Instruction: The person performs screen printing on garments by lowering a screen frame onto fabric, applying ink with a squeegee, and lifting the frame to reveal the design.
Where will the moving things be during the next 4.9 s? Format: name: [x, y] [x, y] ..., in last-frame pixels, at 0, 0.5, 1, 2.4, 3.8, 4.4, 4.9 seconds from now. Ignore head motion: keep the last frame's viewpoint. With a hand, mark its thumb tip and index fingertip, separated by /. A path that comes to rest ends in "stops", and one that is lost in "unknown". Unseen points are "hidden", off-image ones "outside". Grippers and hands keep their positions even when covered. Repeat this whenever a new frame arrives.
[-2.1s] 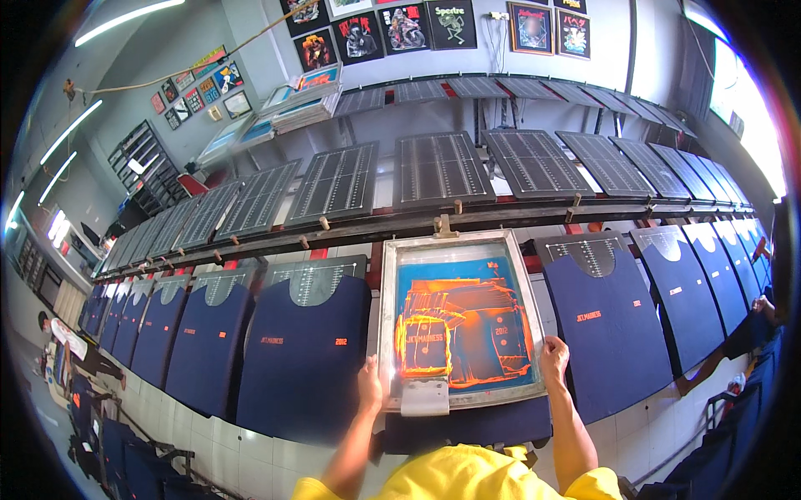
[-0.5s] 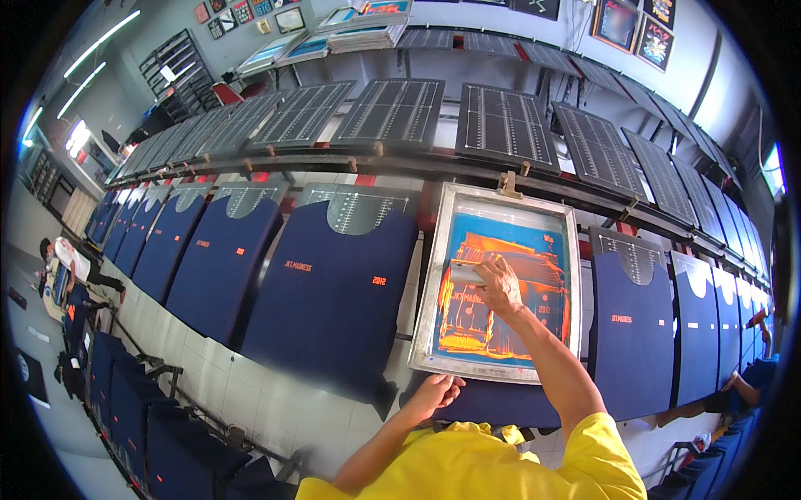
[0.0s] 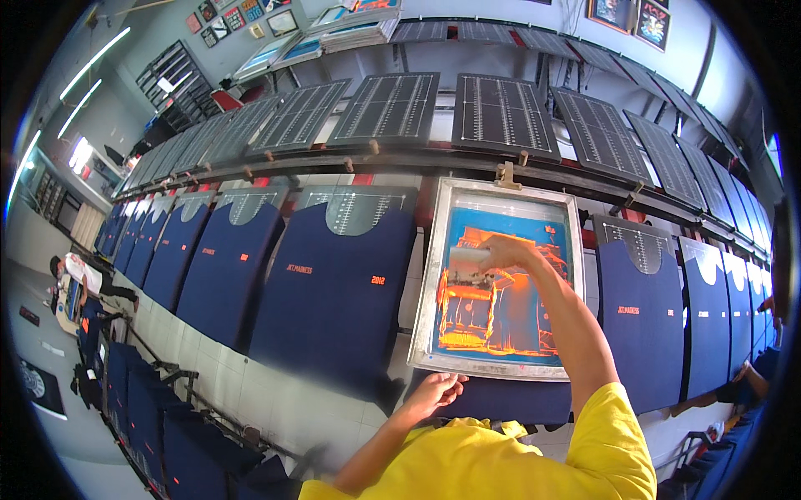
aluminium screen printing frame with blue mesh: [503, 279] [505, 282] [505, 282] [505, 282] [504, 284] [446, 276] [342, 273]
metal-handled squeegee: [471, 259] [464, 339] [468, 300] [465, 350] [461, 360] [402, 366] [308, 341]
left hand: [454, 372]/[466, 381] [439, 354]/[443, 333] [451, 304]/[460, 292] [448, 361]/[455, 346] [421, 314]/[414, 301] [355, 318]/[356, 303] [275, 298]/[280, 289]
right hand: [479, 276]/[478, 262] [483, 356]/[477, 338] [483, 309]/[480, 297] [479, 367]/[475, 345] [583, 324]/[582, 323] [551, 335]/[551, 329] [449, 325]/[452, 319]

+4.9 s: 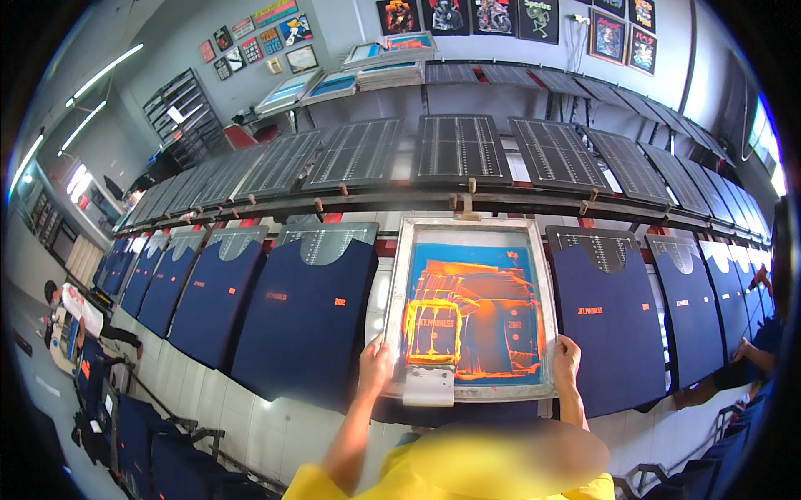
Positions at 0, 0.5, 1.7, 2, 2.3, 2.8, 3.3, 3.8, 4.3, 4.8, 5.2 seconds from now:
metal-handled squeegee: [428, 386] [420, 366] [422, 369] [423, 362] [422, 371] [420, 377] [416, 378] [420, 372] [423, 350] [432, 303] [435, 323]
left hand: [388, 344]/[385, 334] [380, 324]/[379, 317] [393, 387]/[400, 395] [422, 393]/[432, 407] [375, 364]/[382, 367] [377, 345]/[378, 337] [373, 346]/[374, 338] [365, 359]/[370, 353] [418, 383]/[432, 393] [421, 384]/[424, 396] [414, 383]/[428, 394]
right hand: [558, 343]/[557, 338] [551, 327]/[550, 322] [437, 394]/[429, 366] [439, 379]/[432, 361] [435, 391]/[435, 366] [538, 327]/[545, 315] [538, 331]/[541, 315] [451, 382]/[455, 351] [437, 363]/[433, 347] [437, 312]/[439, 297] [439, 335]/[443, 321]

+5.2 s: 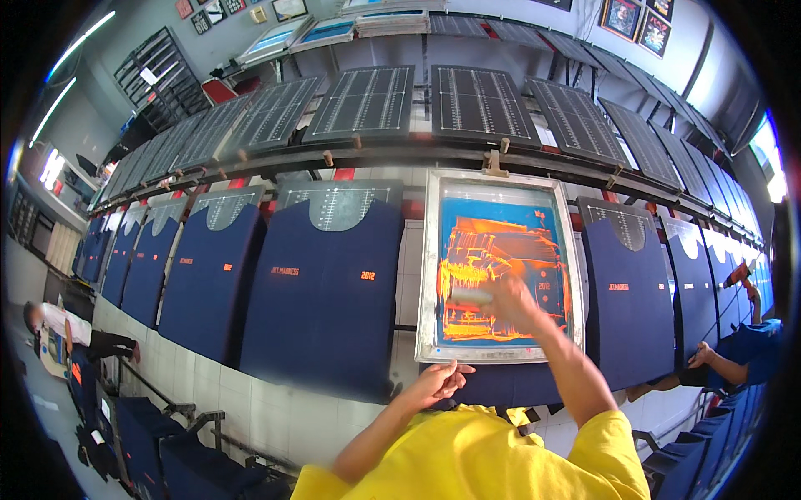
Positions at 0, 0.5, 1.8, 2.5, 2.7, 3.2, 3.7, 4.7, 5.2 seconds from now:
aluminium screen printing frame with blue mesh: [501, 267] [502, 269] [502, 269] [502, 269] [502, 269] [499, 271] [496, 264] [331, 262] [334, 258]
metal-handled squeegee: [473, 295] [466, 340] [470, 292] [458, 346] [462, 346] [460, 350] [458, 356] [282, 333] [285, 328]
left hand: [454, 362]/[469, 372] [448, 354]/[458, 335] [451, 295]/[456, 285] [434, 353]/[441, 343] [411, 326]/[412, 311] [412, 304]/[411, 293] [408, 305]/[404, 292] [256, 287]/[265, 282] [259, 282]/[265, 276]
right hand: [479, 309]/[483, 293] [488, 351]/[481, 338] [484, 299]/[484, 289] [464, 369]/[477, 341] [523, 328]/[531, 312] [578, 297]/[577, 287] [597, 304]/[583, 292] [415, 295]/[418, 281] [418, 288]/[418, 277]

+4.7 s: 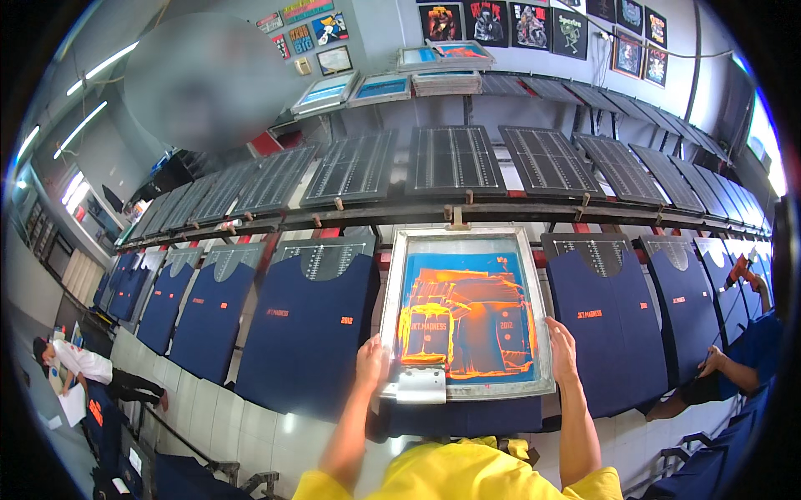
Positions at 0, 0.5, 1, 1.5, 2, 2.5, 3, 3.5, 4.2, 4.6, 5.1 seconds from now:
metal-handled squeegee: [422, 385] [422, 379] [421, 381] [417, 380] [417, 380] [421, 368] [432, 310] [437, 327] [426, 366] [427, 325] [429, 333]
left hand: [378, 341]/[382, 336] [381, 336]/[382, 330] [383, 341]/[382, 335] [381, 337]/[382, 333] [354, 354]/[359, 349] [413, 396]/[428, 407] [422, 393]/[430, 405] [422, 393]/[437, 404] [410, 380]/[415, 362] [407, 331]/[417, 317] [412, 342]/[418, 326]
right hand: [556, 329]/[548, 319] [550, 324]/[543, 317] [539, 332]/[537, 322] [532, 331]/[534, 321] [477, 371]/[477, 353] [437, 382]/[429, 366] [442, 317]/[437, 306] [445, 339]/[447, 327] [443, 375]/[435, 363] [441, 333]/[437, 324] [443, 336]/[440, 331]

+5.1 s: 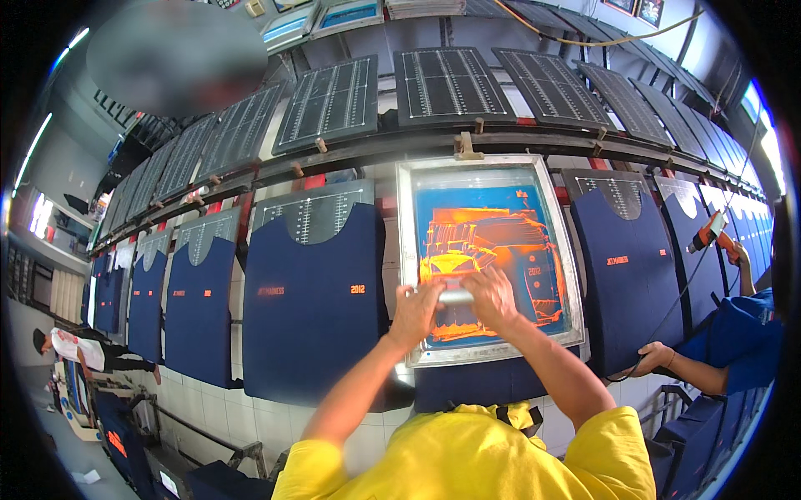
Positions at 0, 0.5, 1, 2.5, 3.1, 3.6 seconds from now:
aluminium screen printing frame with blue mesh: [486, 259] [486, 259] [486, 259] [408, 272] [312, 274] [319, 269]
metal-handled squeegee: [454, 291] [461, 322] [463, 349] [385, 376] [292, 350] [293, 344]
left hand: [437, 304]/[443, 286] [444, 336]/[449, 318] [445, 367]/[449, 349] [321, 332]/[323, 317] [243, 311]/[249, 318] [247, 304]/[256, 302]
right hand: [472, 293]/[468, 289] [477, 329]/[472, 314] [473, 365]/[477, 341] [527, 303]/[521, 302] [414, 303]/[413, 295] [416, 297]/[415, 290]

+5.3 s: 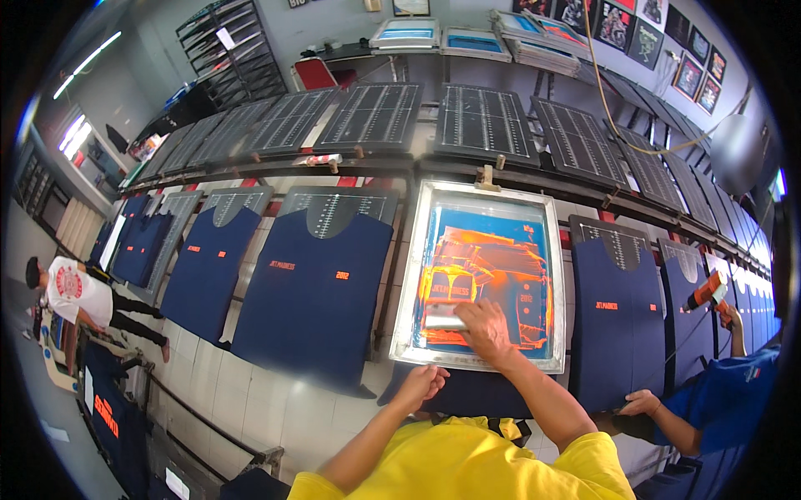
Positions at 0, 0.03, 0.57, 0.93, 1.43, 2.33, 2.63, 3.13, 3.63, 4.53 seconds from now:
metal-handled squeegee: [448, 317] [449, 310] [453, 262] [451, 309] [441, 347] [446, 323] [458, 265] [445, 348] [448, 355] [451, 359]
left hand: [435, 365]/[446, 375] [435, 365]/[445, 376] [433, 369]/[446, 378] [422, 363]/[431, 365] [422, 354]/[434, 339] [429, 330]/[437, 316] [442, 260]/[448, 258] [431, 360]/[438, 345] [415, 345]/[414, 326] [406, 311]/[399, 300]
right hand: [462, 327]/[460, 317] [463, 320]/[461, 310] [461, 280]/[463, 264] [462, 321]/[461, 304] [459, 358]/[453, 345] [464, 331]/[459, 322] [468, 276]/[467, 266] [460, 365]/[456, 343] [491, 351]/[501, 330] [595, 324]/[573, 311]

